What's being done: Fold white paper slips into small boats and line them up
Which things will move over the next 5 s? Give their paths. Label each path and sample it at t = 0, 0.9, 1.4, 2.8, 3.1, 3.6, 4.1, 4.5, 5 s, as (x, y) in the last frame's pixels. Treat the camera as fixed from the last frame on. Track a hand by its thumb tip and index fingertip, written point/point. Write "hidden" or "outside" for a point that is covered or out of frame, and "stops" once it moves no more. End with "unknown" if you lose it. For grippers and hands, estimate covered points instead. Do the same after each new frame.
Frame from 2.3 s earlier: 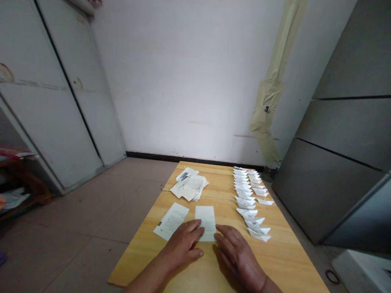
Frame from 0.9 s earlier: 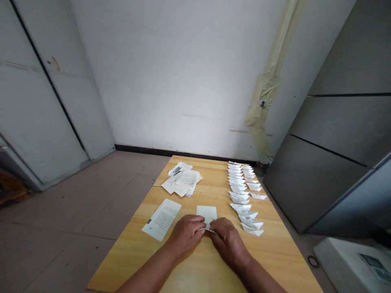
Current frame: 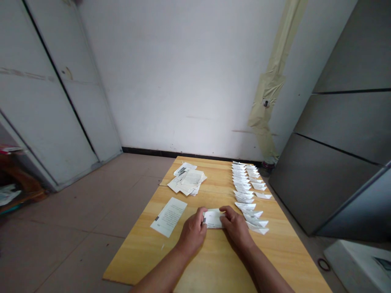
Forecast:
left hand: (200, 225)/(207, 212) (202, 226)/(208, 224) (203, 225)/(208, 223) (204, 224)/(206, 215) (204, 223)/(206, 214) (203, 222)/(206, 213) stops
right hand: (223, 217)/(219, 212) (218, 209)/(215, 208) (217, 209)/(215, 204) (220, 209)/(217, 211) (220, 209)/(217, 210) (220, 210)/(217, 211) (221, 210)/(217, 210) (221, 211)/(218, 211) (218, 217)/(214, 218)

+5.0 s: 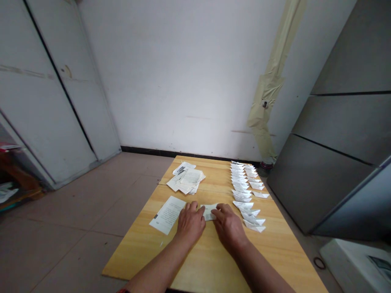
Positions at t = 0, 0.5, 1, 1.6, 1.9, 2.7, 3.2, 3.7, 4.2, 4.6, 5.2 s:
white printed paper slip: (209, 212) (211, 213) (211, 212) (212, 214) (212, 215) (214, 214) (214, 213) (215, 217) (217, 221) stops
left hand: (201, 217)/(205, 209) (201, 217)/(204, 209) (200, 216)/(204, 208) (205, 216)/(205, 206) (207, 218)/(205, 209) (205, 218)/(208, 217) (206, 214)/(209, 202) (209, 217)/(212, 201) (210, 218)/(215, 203) stops
right hand: (217, 215)/(212, 216) (213, 227)/(211, 227) (219, 225)/(217, 230) (220, 225)/(218, 229) (221, 224)/(219, 229) (222, 224)/(219, 229) (224, 223)/(220, 228) (226, 220)/(221, 205) (226, 221)/(219, 206) stops

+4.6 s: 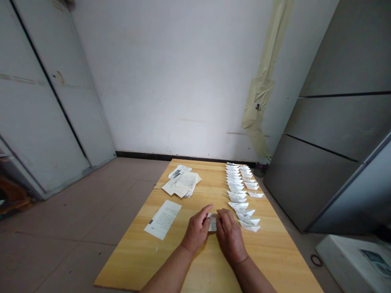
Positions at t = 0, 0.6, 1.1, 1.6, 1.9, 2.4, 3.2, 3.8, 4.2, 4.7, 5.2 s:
white printed paper slip: (213, 223) (212, 223) (212, 223) (213, 222) (214, 214) (217, 221) (213, 218) (214, 219) (213, 220) (210, 214) (212, 212)
left hand: (207, 219)/(213, 206) (208, 220)/(212, 206) (208, 221)/(213, 207) (207, 216)/(212, 205) (205, 217)/(213, 212) (203, 220)/(212, 215) (210, 226)/(216, 210) (207, 221)/(206, 199) (209, 222)/(206, 201) (209, 221)/(199, 195) (212, 223)/(199, 194)
right hand: (220, 220)/(213, 213) (219, 220)/(213, 210) (218, 221)/(213, 211) (221, 220)/(215, 219) (224, 223)/(217, 221) (230, 237)/(224, 242) (219, 220)/(213, 216) (222, 215)/(219, 215) (220, 215)/(221, 221) (217, 218)/(218, 209) (215, 221)/(216, 210)

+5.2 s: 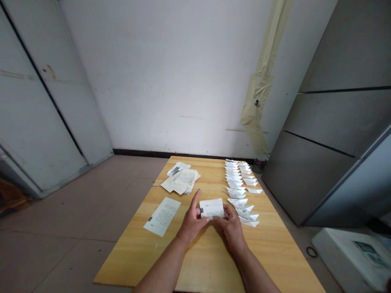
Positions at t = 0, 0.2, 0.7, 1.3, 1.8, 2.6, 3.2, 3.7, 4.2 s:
white printed paper slip: (212, 208) (212, 209) (212, 208) (208, 212) (210, 219) stops
left hand: (211, 219)/(198, 192) (210, 219)/(196, 192) (208, 217)/(213, 207) (208, 232)/(218, 210) (204, 226)/(210, 230) (202, 216)/(207, 209) (205, 217)/(208, 219) (204, 218)/(207, 219) (202, 219)/(207, 219)
right hand: (214, 218)/(216, 207) (217, 216)/(219, 208) (223, 207)/(224, 204) (214, 220)/(210, 223) (222, 228)/(215, 230) (219, 214)/(216, 213) (219, 215)/(216, 219) stops

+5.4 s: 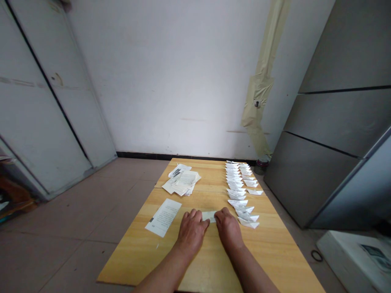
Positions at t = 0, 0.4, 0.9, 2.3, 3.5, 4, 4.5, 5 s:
left hand: (208, 223)/(209, 224) (207, 222)/(209, 225) (207, 222)/(208, 226) (207, 220)/(209, 214) (208, 223)/(209, 227) (206, 219)/(206, 222) (205, 218)/(205, 222) (205, 217)/(204, 218)
right hand: (218, 215)/(216, 221) (222, 214)/(216, 218) (212, 226)/(209, 230) (224, 222)/(219, 218) (220, 223)/(216, 227) (221, 218)/(219, 224) stops

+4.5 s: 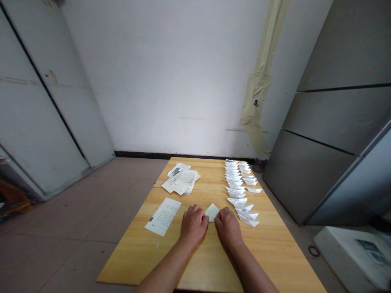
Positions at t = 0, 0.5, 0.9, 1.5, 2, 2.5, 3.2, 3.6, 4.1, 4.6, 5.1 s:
white printed paper slip: (212, 212) (212, 213) (212, 213) (212, 213) (212, 211) (212, 213) (213, 212) (212, 218) stops
left hand: (204, 216)/(205, 220) (205, 216)/(204, 216) (205, 215)/(204, 216) (204, 216)/(204, 214) (205, 216)/(204, 214) (205, 216)/(204, 215) (209, 225)/(214, 226) (207, 227)/(210, 229) (204, 227)/(207, 227) stops
right hand: (221, 217)/(218, 221) (221, 216)/(217, 220) (221, 216)/(217, 221) (224, 220)/(217, 219) (217, 217)/(217, 217) (222, 221)/(218, 216) (223, 220)/(216, 215) (223, 222)/(213, 220) (219, 232)/(211, 225) (222, 230)/(213, 220) (217, 226)/(212, 226)

